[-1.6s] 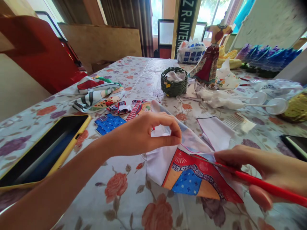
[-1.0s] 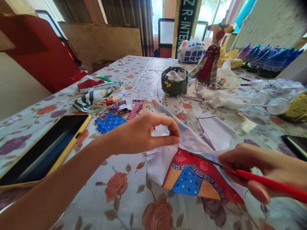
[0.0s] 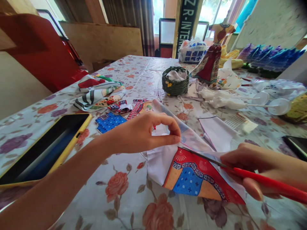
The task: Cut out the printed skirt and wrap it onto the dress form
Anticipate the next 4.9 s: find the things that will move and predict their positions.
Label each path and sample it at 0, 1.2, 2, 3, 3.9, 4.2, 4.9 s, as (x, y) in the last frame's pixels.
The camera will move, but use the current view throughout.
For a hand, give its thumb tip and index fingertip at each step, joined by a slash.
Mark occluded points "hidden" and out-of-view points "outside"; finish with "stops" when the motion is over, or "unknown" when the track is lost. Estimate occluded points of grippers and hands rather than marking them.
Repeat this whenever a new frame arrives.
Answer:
left hand: (180, 141)/(180, 142) (181, 142)/(181, 143) (187, 140)/(187, 144) (189, 136)/(191, 136) (189, 135)/(190, 135) (187, 133)/(189, 134) (187, 134)/(187, 134)

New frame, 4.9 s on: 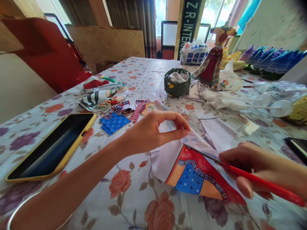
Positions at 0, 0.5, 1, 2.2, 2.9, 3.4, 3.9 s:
red-handled scissors: (233, 169) (235, 166) (240, 134) hidden hidden hidden (242, 123)
printed skirt fabric: (192, 169) (197, 168) (200, 169) (226, 146) hidden (147, 156) (153, 155)
white fabric offcut: (164, 162) (166, 159) (167, 155) (166, 114) (237, 141) (219, 164) (219, 164)
left hand: (189, 133)/(189, 134) (190, 133)/(190, 134) (191, 137)/(191, 134) (196, 150)/(195, 146) unknown
right hand: (225, 181)/(243, 188) (227, 180)/(217, 167) (242, 157)/(228, 149) (261, 75)/(301, 72) unknown

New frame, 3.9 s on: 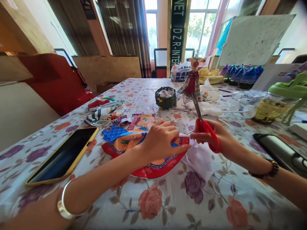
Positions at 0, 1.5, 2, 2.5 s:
red-handled scissors: (201, 123) hidden hidden (218, 154)
printed skirt fabric: (144, 152) (141, 144) (140, 146) (139, 147)
left hand: (191, 145)/(175, 143) (181, 142)/(180, 145) (182, 143)/(178, 147) (181, 143)/(176, 150)

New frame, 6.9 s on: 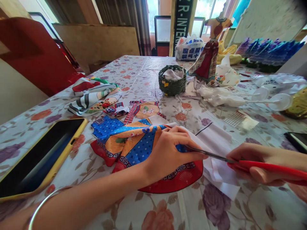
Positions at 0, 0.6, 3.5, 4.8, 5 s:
red-handled scissors: (238, 164) (240, 166) (215, 162) (229, 168) (228, 168)
printed skirt fabric: (144, 152) (144, 153) (136, 159) (140, 156) (140, 157)
left hand: (207, 156)/(205, 154) (208, 158)/(206, 157) (185, 149)/(185, 148) (201, 161)/(196, 156) (203, 165)/(196, 157)
right hand: (243, 176)/(235, 177) (243, 171)/(235, 175) (223, 181)/(206, 161) (226, 173)/(231, 179) (222, 174)/(231, 181)

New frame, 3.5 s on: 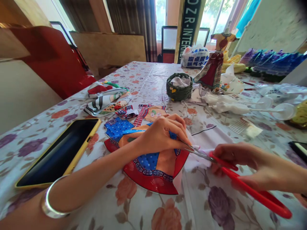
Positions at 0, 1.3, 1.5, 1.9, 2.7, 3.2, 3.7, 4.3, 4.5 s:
red-handled scissors: (221, 164) (234, 170) (234, 171) (233, 170) stops
printed skirt fabric: (150, 157) (152, 155) (152, 155) (152, 155) (153, 155) (155, 158) stops
left hand: (193, 150)/(194, 149) (208, 162)/(203, 158) (210, 165)/(204, 158) (210, 166)/(204, 159) (208, 165)/(201, 159) (203, 162)/(201, 152) (201, 159)/(199, 153) (204, 160)/(200, 154) (204, 160)/(200, 154)
right hand: (229, 182)/(212, 163) (231, 175)/(236, 182) (228, 175)/(236, 183) (230, 174)/(237, 183) (225, 173)/(233, 181) (231, 176)/(237, 183) (240, 175)/(239, 186) (240, 175)/(237, 183) (243, 174)/(239, 183)

